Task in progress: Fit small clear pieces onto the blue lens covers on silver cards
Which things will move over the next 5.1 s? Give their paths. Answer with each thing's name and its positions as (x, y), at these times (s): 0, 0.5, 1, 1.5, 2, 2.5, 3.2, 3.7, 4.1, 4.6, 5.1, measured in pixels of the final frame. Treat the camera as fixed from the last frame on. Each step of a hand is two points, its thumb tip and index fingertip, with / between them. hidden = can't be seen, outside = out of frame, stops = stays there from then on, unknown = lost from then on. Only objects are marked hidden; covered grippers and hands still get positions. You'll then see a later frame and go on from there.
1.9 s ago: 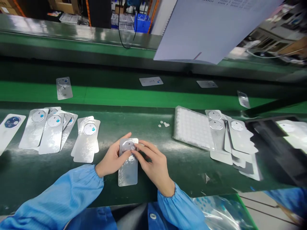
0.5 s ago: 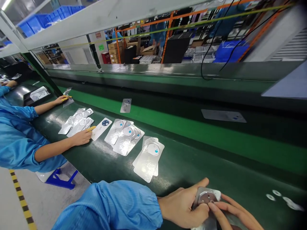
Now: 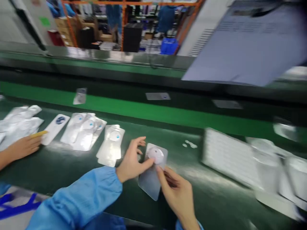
silver card: (153, 171) (161, 182) (161, 184) (153, 182) (153, 182) (156, 180) (157, 185) (157, 185) (154, 183) (150, 180) (150, 171)
left hand: (155, 162)/(149, 141) (160, 164)/(162, 161) (156, 165)/(160, 172) (155, 156)/(157, 156) (160, 170)/(163, 162) (159, 170)/(160, 157) (162, 174)/(164, 169) (163, 179)/(164, 158) (162, 176)/(159, 150) (160, 165)/(154, 165) (159, 156)/(155, 156)
right hand: (158, 173)/(154, 169) (162, 172)/(156, 162) (158, 174)/(151, 166) (159, 168)/(164, 159) (164, 165)/(157, 167) (168, 169)/(166, 177) (163, 170)/(161, 175) (162, 168)/(162, 175) (161, 167)/(163, 172) (157, 171)/(154, 168) (158, 160)/(155, 162)

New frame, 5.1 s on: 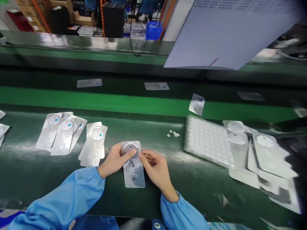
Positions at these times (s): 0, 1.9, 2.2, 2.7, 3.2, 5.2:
silver card: (133, 165) (107, 99) stops
silver card: (89, 83) (84, 76) (128, 145) (138, 165) (136, 171) (139, 171)
left hand: (138, 150)/(136, 150) (92, 75)/(88, 80) (119, 117)/(120, 114) (147, 154)/(145, 150) (145, 156)/(141, 162) (141, 147)/(145, 153)

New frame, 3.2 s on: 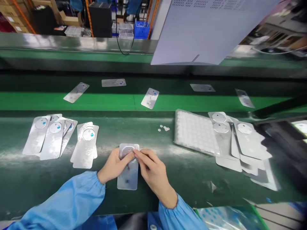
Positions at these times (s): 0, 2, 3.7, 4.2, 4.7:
silver card: (128, 167) (131, 168) (131, 151) stops
silver card: (150, 98) (150, 98) hidden (89, 97) hidden
left hand: (136, 152)/(133, 159) (132, 144)/(137, 149) unknown
right hand: (139, 157)/(131, 150) (200, 172)/(196, 167) unknown

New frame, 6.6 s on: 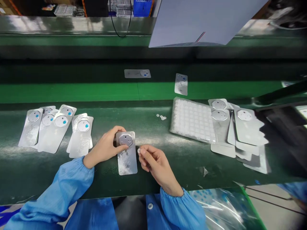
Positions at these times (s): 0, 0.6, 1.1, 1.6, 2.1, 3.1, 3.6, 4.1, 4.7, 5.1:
silver card: (127, 153) (127, 158) (125, 157) (125, 155) (126, 158) (123, 148) (37, 70) stops
silver card: (137, 73) (137, 73) (137, 73) (137, 73) (137, 73) (137, 73) (137, 73) (106, 76) (123, 151) (123, 153)
small clear piece: (139, 151) (136, 148) (134, 147) hidden hidden hidden hidden hidden hidden hidden
left hand: (129, 147)/(126, 134) (132, 153)/(131, 132) (131, 153)/(130, 131) (132, 152)/(129, 131) (134, 149)/(133, 145) (137, 150)/(135, 149) unknown
right hand: (141, 148)/(139, 155) (138, 149)/(137, 152) (136, 148)/(136, 150) (133, 144)/(135, 144) (132, 148)/(133, 149) (135, 154)/(133, 148) (141, 147)/(136, 147) (140, 134)/(134, 131) (137, 144)/(131, 138) (133, 141)/(130, 140)

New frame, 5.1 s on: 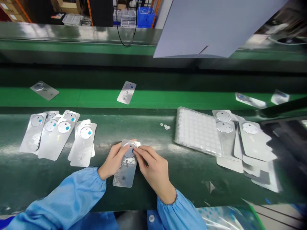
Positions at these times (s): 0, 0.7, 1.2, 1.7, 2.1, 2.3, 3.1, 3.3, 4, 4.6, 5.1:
silver card: (126, 164) (128, 162) (227, 156) (258, 143) (258, 143) (258, 143) (258, 143) (258, 143) (258, 143) hidden hidden
silver card: (127, 93) (127, 93) (127, 93) (124, 87) (123, 152) (124, 155) (125, 160) (125, 160) (125, 157) (277, 144) (270, 146)
silver card: (250, 100) (250, 100) (250, 100) (250, 100) (250, 100) (250, 100) (250, 100) (250, 100) (250, 100) (250, 100) (199, 93)
left hand: (131, 145)/(137, 142) (130, 142)/(133, 143) (156, 131)/(151, 118) (131, 81)/(131, 82) (134, 143)/(134, 140) (134, 142)/(134, 145) (128, 141)/(132, 150) (128, 142)/(132, 151) (134, 142)/(133, 143) (160, 120)/(163, 111) (150, 123)/(149, 116)

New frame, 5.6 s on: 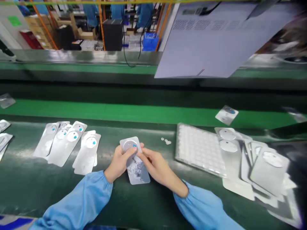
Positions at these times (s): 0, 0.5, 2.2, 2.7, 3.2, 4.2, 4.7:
silver card: (135, 161) (133, 177) (140, 154) (133, 179) (128, 178) (136, 172) hidden
left hand: (137, 147)/(139, 145) (133, 161)/(136, 162) (135, 159)/(132, 171) (131, 153)/(137, 158) (133, 153)/(137, 157) (127, 154)/(122, 143) unknown
right hand: (138, 153)/(136, 159) (137, 164)/(129, 157) unknown

